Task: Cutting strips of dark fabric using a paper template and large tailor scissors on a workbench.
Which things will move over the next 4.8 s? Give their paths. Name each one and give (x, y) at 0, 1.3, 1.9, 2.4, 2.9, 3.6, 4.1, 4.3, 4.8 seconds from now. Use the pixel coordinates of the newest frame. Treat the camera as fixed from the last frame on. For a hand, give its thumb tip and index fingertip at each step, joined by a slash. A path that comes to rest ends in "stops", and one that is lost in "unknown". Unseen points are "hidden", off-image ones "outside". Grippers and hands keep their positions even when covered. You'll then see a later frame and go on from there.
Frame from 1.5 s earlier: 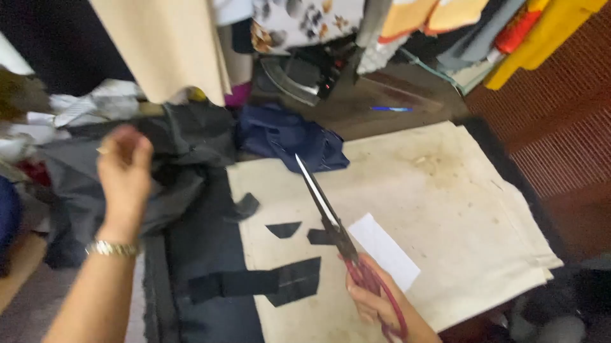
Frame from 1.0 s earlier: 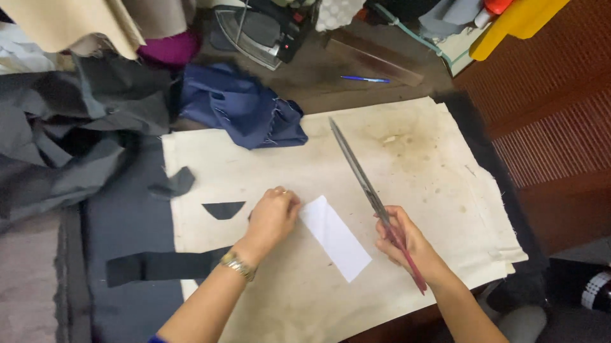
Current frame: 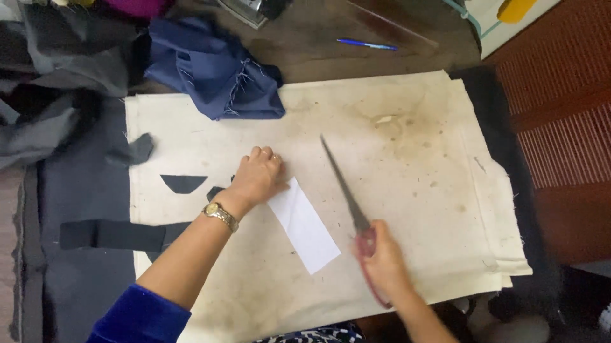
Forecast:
red-handled tailor scissors: (361, 225) (461, 211) (470, 236) (504, 263) (484, 263) (477, 257) (476, 257) (480, 263) (475, 260)
white paper template: (303, 225) (361, 198) stops
left hand: (287, 187)/(277, 168) (325, 171)/(328, 160) (393, 223)/(376, 189) (384, 227)/(358, 200) (389, 226)/(369, 206) (391, 226)/(366, 204) (393, 228)/(365, 204) (390, 229)/(363, 203) (388, 227)/(362, 201)
right hand: (354, 242)/(362, 230) (460, 229)/(458, 218) (484, 246)/(466, 231) (544, 285)/(503, 260) (508, 281)/(483, 265) (485, 267)/(478, 272) (485, 270)/(479, 273) (490, 276)/(474, 276) (483, 271)/(473, 278)

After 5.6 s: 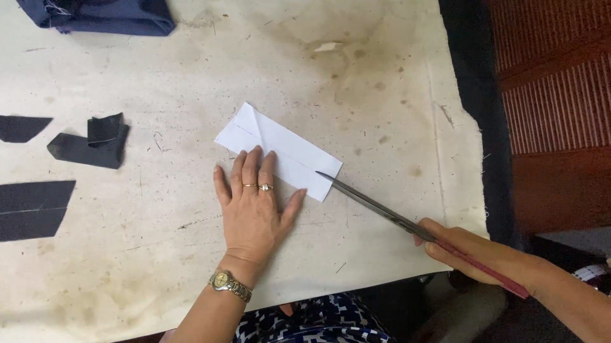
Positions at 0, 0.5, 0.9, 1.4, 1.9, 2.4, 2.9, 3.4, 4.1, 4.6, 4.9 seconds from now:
red-handled tailor scissors: (422, 233) (423, 234) (423, 233) (412, 227) (407, 225) (406, 224) (391, 214) (392, 214) (373, 202) (374, 202) (367, 199)
left hand: (303, 189)/(269, 154) (302, 189)/(270, 153) (303, 189)/(269, 153) (301, 189)/(268, 152) (302, 189)/(266, 152) (302, 189)/(266, 151) (300, 188)/(262, 150) (300, 187)/(262, 150) (266, 164)/(244, 138) (266, 164)/(243, 136) (264, 163)/(240, 132)
right hand: (424, 247)/(416, 253) (424, 249)/(416, 253) (422, 249)/(424, 255) (415, 241)/(410, 248) (407, 239)/(404, 247) (410, 237)/(406, 246) (394, 227)/(390, 236) (391, 228)/(397, 238) (373, 215)/(379, 226) (373, 216)/(385, 225) (372, 210)/(370, 222)

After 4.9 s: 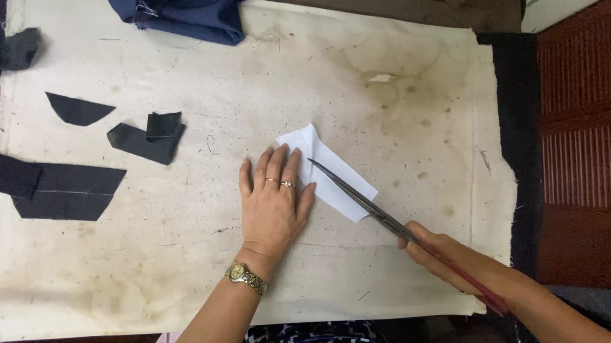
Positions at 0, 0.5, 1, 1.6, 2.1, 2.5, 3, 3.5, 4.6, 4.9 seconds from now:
red-handled tailor scissors: (405, 232) (406, 233) (403, 224) (391, 209) (389, 213) (390, 214) (386, 209) (377, 203) (370, 197) (426, 149)
white paper template: (323, 172) (324, 170) (315, 169) (312, 168) stops
left hand: (314, 183)/(296, 150) (280, 144)/(271, 144) (268, 167)/(279, 150) (281, 184)/(277, 164) (278, 182)/(274, 161) (275, 181)/(273, 161) (273, 179)/(271, 159) (270, 178)/(268, 156) (269, 174)/(267, 155) (269, 179)/(268, 156)
right hand: (408, 245)/(404, 256) (413, 247)/(402, 256) (410, 237)/(400, 249) (396, 222)/(392, 233) (397, 229)/(384, 234) (392, 227)/(397, 240) (390, 220)/(385, 234) (381, 216)/(379, 227) (370, 209)/(373, 221) (412, 172)/(426, 156)

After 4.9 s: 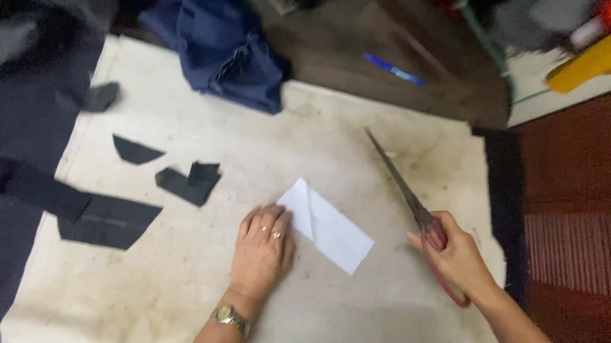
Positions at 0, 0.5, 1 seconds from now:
red-handled tailor scissors: (424, 220) (448, 148) (381, 75)
right hand: (411, 239)/(424, 226) (439, 167)/(452, 145) (389, 98)/(389, 74)

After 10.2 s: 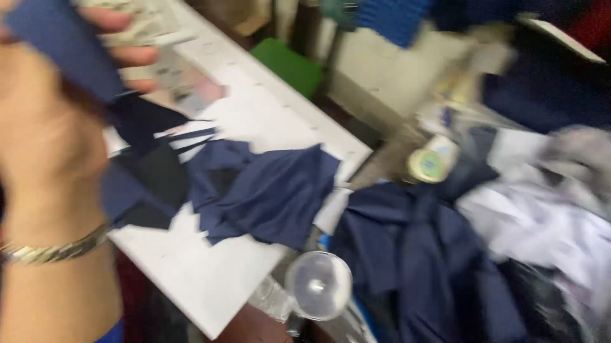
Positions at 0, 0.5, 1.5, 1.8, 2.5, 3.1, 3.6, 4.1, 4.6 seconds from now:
navy fabric strip: (65, 48) outside outside outside outside outside outside outside outside
left hand: (38, 22)/(95, 18) outside outside outside outside outside outside outside outside

